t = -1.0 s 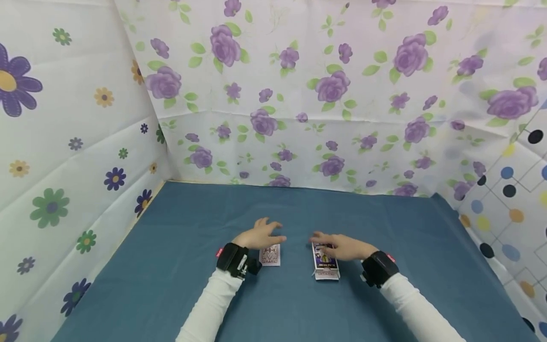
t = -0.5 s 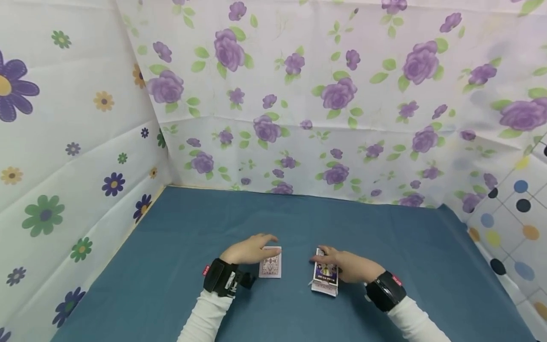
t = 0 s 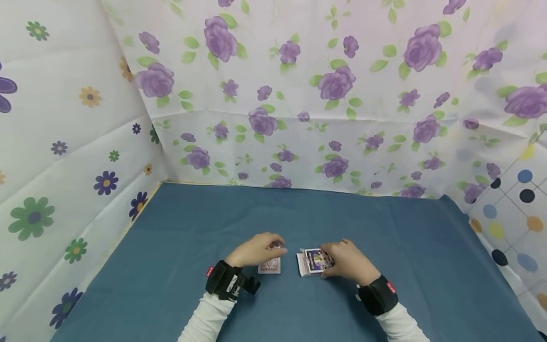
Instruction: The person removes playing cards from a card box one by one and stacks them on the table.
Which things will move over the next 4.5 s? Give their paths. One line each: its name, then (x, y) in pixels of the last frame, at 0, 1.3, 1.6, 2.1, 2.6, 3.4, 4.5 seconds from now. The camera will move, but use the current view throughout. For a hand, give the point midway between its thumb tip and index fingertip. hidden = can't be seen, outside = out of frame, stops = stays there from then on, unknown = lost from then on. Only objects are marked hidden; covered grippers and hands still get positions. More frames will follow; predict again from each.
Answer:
purple playing card box: (317, 261) (314, 232) (315, 235) (309, 239) (315, 236) (328, 229) (328, 230)
red-backed playing card: hidden hidden hidden hidden (296, 227) (262, 222) (270, 253)
left hand: (283, 246) (292, 231) (294, 236) (291, 244) (290, 238) (246, 221) (259, 239)
right hand: (316, 261) (306, 235) (307, 237) (303, 239) (306, 237) (320, 231) (319, 232)

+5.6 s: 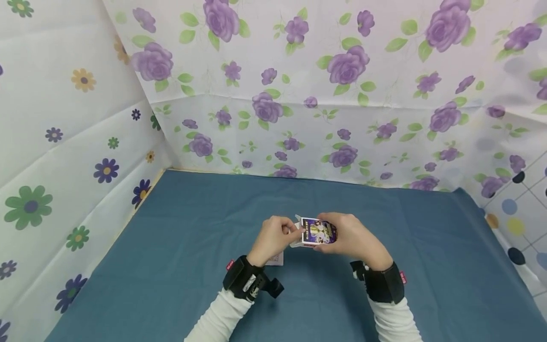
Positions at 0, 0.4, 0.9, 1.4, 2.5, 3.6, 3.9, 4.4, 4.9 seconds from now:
red-backed playing card: hidden hidden hidden (290, 226) (262, 201) (269, 245) (273, 250) stops
left hand: (298, 232) (292, 238) (291, 237) (286, 236) (249, 202) (263, 226) (263, 226) (285, 219) (298, 231)

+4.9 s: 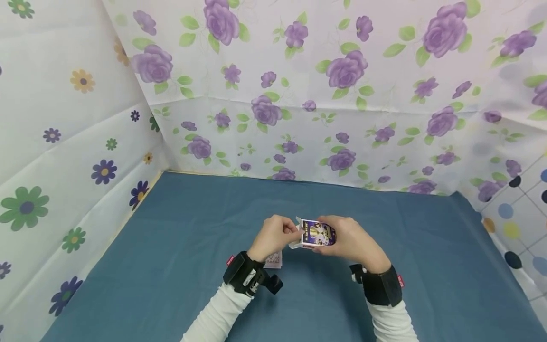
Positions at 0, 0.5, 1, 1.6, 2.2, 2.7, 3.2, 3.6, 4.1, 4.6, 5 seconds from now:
red-backed playing card: hidden hidden (299, 223) (291, 220) (275, 225) (268, 245) (273, 248) (276, 256) stops
left hand: (297, 233) (297, 236) (293, 236) (275, 225) (260, 214) (259, 228) (261, 230) (261, 231) (272, 223) (294, 235) (291, 244)

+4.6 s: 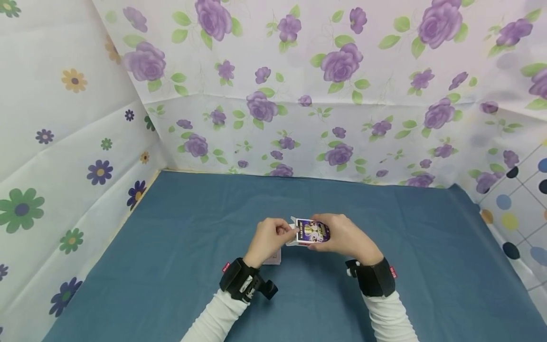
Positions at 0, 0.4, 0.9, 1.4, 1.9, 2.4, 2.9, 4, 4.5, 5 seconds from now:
red-backed playing card: hidden hidden hidden (289, 231) (282, 227) (268, 225) (263, 243) (265, 254) stops
left hand: (292, 232) (289, 240) (287, 240) (286, 236) (271, 228) (256, 216) (257, 223) (275, 220) (287, 236) (286, 240)

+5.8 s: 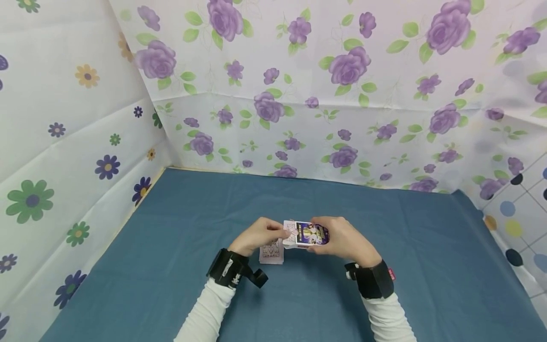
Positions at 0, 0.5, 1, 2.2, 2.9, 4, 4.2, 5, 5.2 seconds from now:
red-backed playing card: (291, 231) (279, 225) (265, 230) (271, 244) (272, 251) stops
left hand: (284, 235) (266, 223) (257, 216) (259, 226) (289, 230) (289, 242) (288, 241) (275, 229) (271, 226)

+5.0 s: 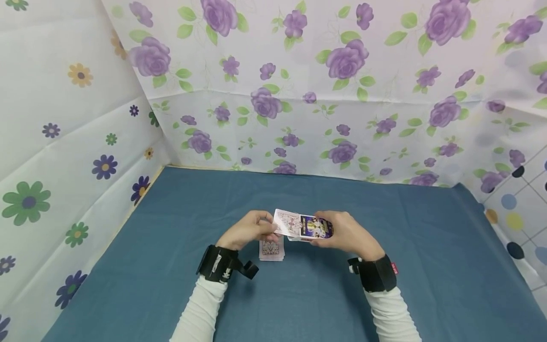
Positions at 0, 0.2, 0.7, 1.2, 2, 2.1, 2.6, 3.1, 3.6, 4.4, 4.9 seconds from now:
red-backed playing card: (288, 223) (285, 222) (271, 222) (267, 234) (266, 240) (268, 241) (268, 242) (270, 249) stops
left hand: (274, 226) (270, 223) (259, 209) (258, 218) (259, 224) (259, 224) (262, 224) (275, 218) (290, 231) (289, 234) (286, 229)

